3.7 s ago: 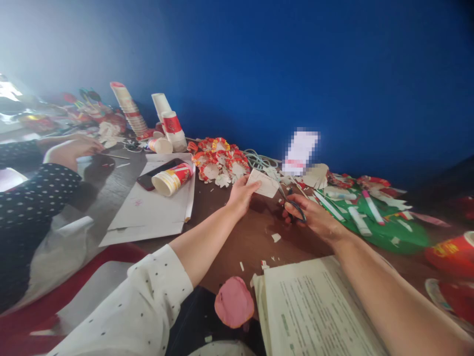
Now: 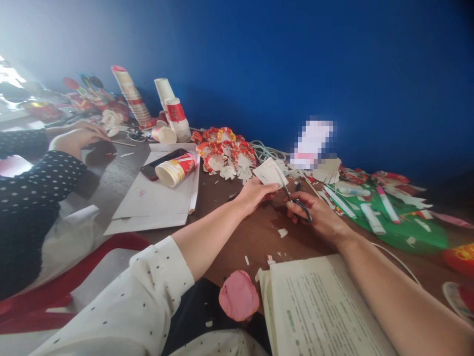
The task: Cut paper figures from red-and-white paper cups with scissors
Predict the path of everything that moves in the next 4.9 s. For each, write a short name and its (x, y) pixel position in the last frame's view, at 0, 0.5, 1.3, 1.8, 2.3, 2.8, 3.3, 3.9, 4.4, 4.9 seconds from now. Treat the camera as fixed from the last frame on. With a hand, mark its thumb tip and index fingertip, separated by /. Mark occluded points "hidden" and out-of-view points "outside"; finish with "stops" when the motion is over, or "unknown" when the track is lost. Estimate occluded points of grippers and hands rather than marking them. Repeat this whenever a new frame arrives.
right hand: (286, 204)/(286, 203) (284, 206)/(287, 202) (282, 204)/(286, 203) (281, 202)/(283, 202) (281, 202)/(282, 207) (282, 202)/(286, 213) (281, 200)/(283, 212) stops

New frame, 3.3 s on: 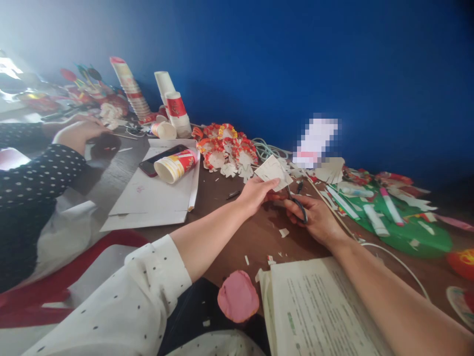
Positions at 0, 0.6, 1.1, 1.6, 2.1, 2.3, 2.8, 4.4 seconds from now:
left hand: (281, 179)/(282, 179) (283, 180)/(281, 181) (285, 180)/(282, 180) (286, 180)/(283, 183) (284, 179)/(283, 185) stops

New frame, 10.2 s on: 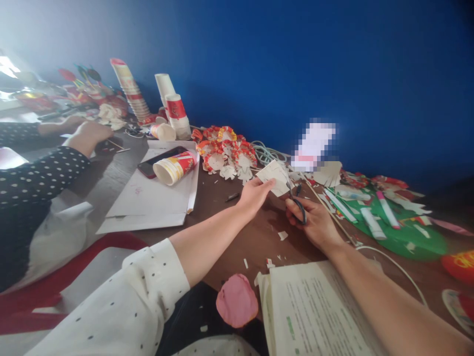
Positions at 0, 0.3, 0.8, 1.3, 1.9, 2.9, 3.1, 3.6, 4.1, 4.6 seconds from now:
right hand: (285, 202)/(287, 212) (284, 201)/(286, 212) (281, 203)/(282, 214) (282, 203)/(284, 215) (282, 204)/(283, 214) (281, 205)/(278, 210) (279, 206)/(275, 208) (281, 206)/(279, 212) (282, 205)/(277, 208) (280, 207)/(276, 209)

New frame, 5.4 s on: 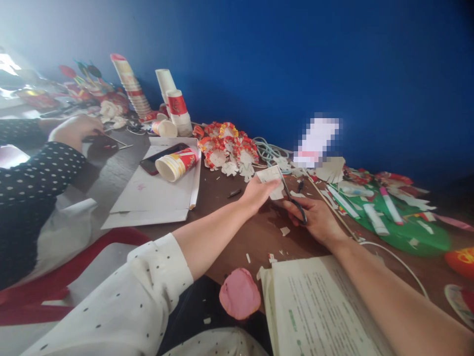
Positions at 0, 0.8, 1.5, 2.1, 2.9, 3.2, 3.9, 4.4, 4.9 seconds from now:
white piece of paper cup: (271, 180) (272, 180) (273, 181) (272, 181) (275, 184) (277, 184) (278, 185) (278, 185) (292, 188)
dark-handled scissors: (290, 198) (291, 197) (290, 198) (291, 197) (292, 198) (292, 199) (293, 199) (294, 199) (302, 204)
right hand: (283, 201)/(289, 216) (286, 201)/(286, 213) (284, 201)/(289, 215) (283, 203)/(281, 206) (285, 200)/(286, 212) (286, 202)/(288, 214) (285, 202)/(291, 216) (284, 201)/(289, 214) (288, 200)/(292, 212)

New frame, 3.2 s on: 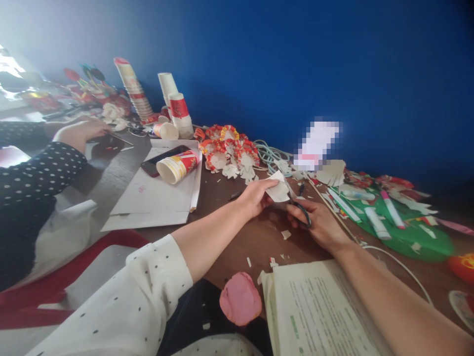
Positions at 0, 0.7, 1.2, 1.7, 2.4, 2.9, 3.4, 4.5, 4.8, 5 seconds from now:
white piece of paper cup: (278, 187) (279, 188) (280, 188) (293, 191) (298, 188) (299, 189) (296, 192) (281, 187) stops
dark-handled scissors: (293, 202) (295, 202) (295, 202) (304, 208) (306, 208) (304, 207) (328, 188) (299, 200) stops
left hand: (280, 181)/(282, 184) (282, 183)/(281, 183) (280, 179)/(273, 182) (286, 187)/(283, 189) (290, 188)/(288, 193) (290, 187)/(289, 189) (289, 189)/(287, 190) (287, 181)/(283, 183) stops
right hand: (287, 205)/(289, 217) (287, 205)/(292, 219) (286, 204)/(290, 217) (289, 203)/(294, 215) (290, 203)/(297, 218) (288, 202)/(295, 214) (313, 187)/(313, 184) (292, 202)/(287, 201) (290, 203)/(289, 208) (290, 203)/(290, 208)

